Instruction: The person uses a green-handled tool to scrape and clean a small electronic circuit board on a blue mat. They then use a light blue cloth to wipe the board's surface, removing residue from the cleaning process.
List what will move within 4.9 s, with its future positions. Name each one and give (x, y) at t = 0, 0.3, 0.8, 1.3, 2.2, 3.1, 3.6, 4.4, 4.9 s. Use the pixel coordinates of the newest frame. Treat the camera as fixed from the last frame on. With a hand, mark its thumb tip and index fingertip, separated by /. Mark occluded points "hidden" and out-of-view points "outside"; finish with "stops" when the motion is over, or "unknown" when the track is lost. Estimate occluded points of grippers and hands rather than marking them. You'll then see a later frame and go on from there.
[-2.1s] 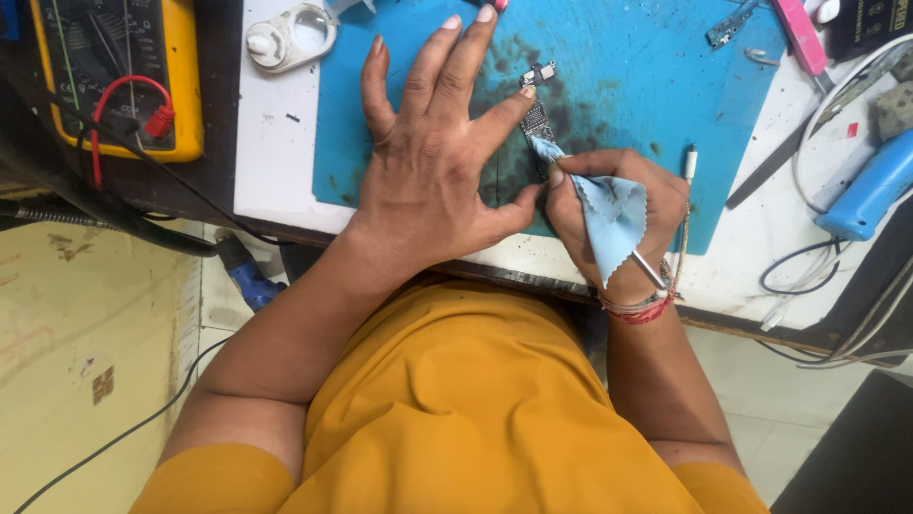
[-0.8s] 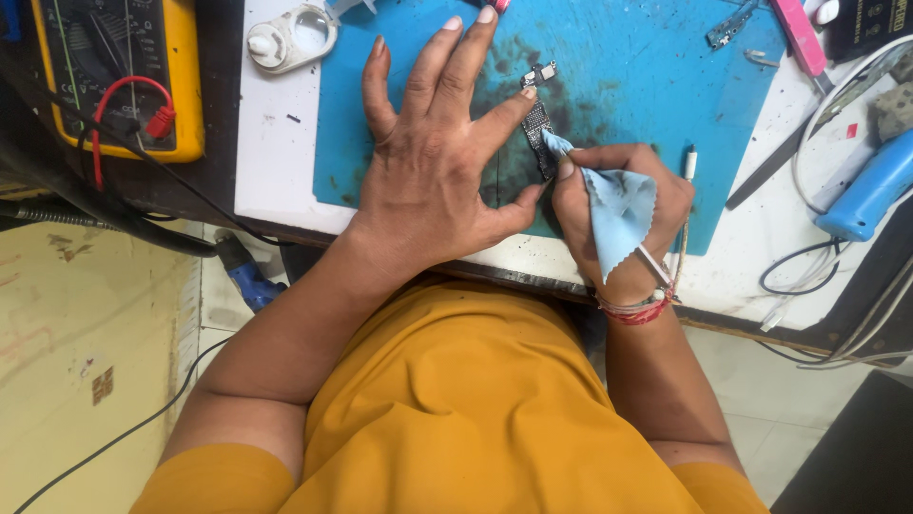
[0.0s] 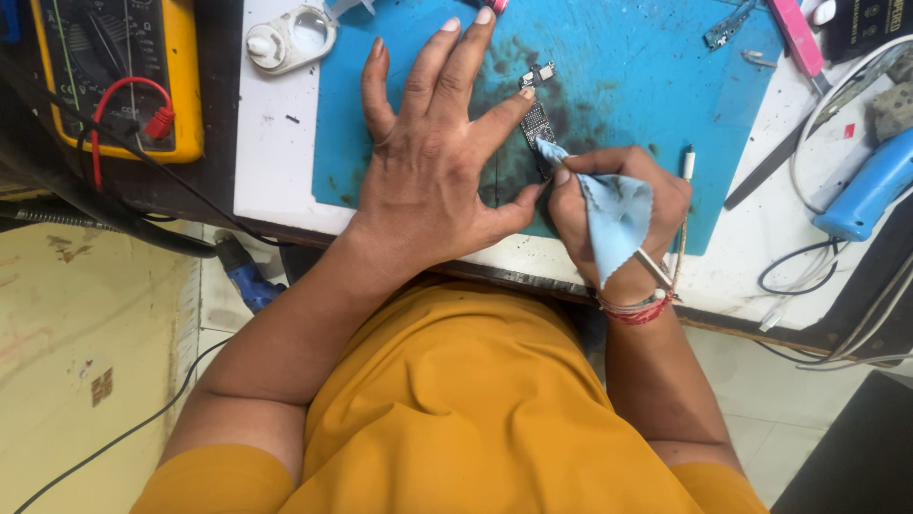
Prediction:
light blue cloth wrapped on metal tweezers: (612, 211) (613, 208) (645, 205) (638, 206) (612, 207) stops
left hand: (530, 190)/(521, 109) (528, 193)/(520, 112) (536, 192)/(511, 83) (512, 183)/(516, 123) (511, 170)/(502, 141) (511, 170)/(502, 141) (513, 169)/(504, 140) stops
right hand: (566, 168)/(583, 165) (563, 172)/(576, 167) (595, 158)/(609, 164) (581, 163)/(595, 169) (562, 167)/(575, 163) (564, 161)/(574, 153) (565, 165)/(578, 157) stops

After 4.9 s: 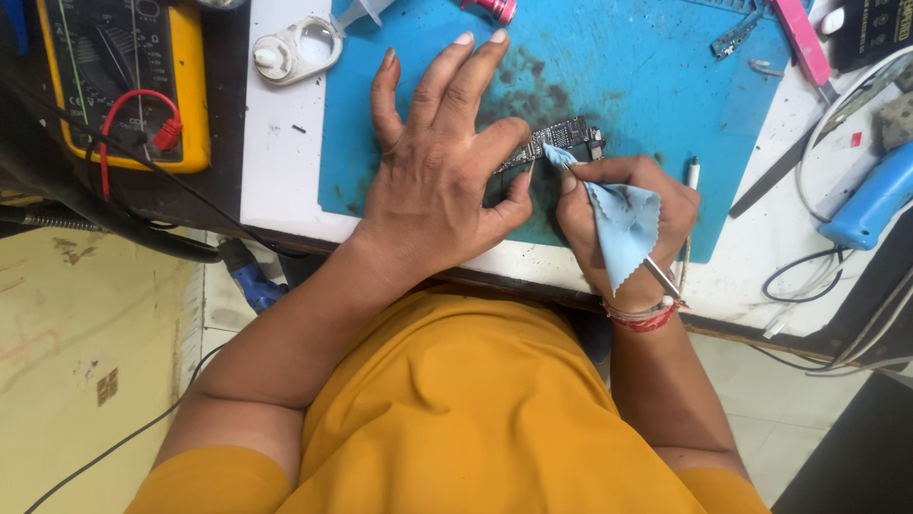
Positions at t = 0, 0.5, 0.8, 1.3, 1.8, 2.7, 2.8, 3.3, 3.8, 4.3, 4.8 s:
light blue cloth wrapped on metal tweezers: (621, 218) (605, 220) (606, 218) (601, 220) (613, 219) (627, 214) (635, 210) stops
left hand: (521, 177)/(510, 150) (519, 177)/(509, 151) (519, 176)/(509, 149) (520, 176)/(510, 150) (520, 175)/(509, 151) (520, 176)/(510, 150) (522, 175)/(511, 149) (509, 169)/(525, 144) (511, 174)/(530, 145) stops

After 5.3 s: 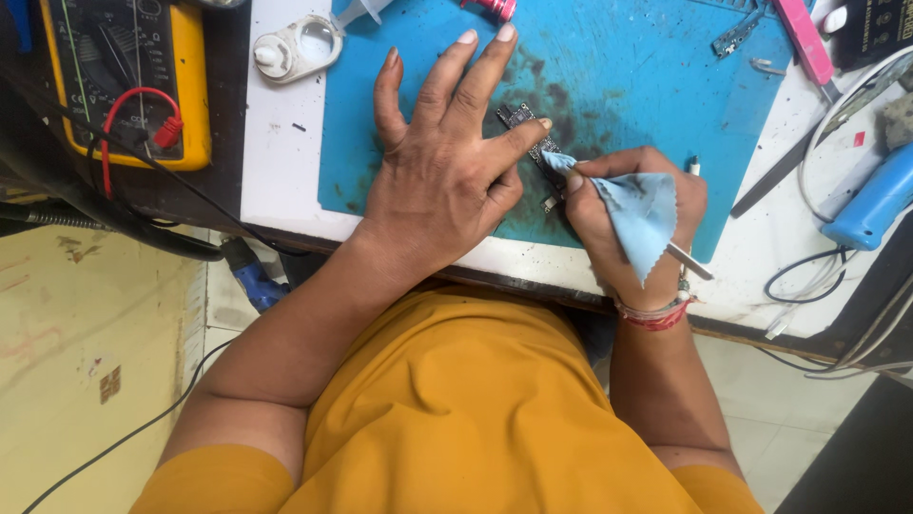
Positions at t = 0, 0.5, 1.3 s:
light blue cloth wrapped on metal tweezers: (638, 210) (625, 215) (619, 220)
left hand: (510, 168)/(531, 140) (510, 168)/(531, 140) (521, 175)/(503, 152)

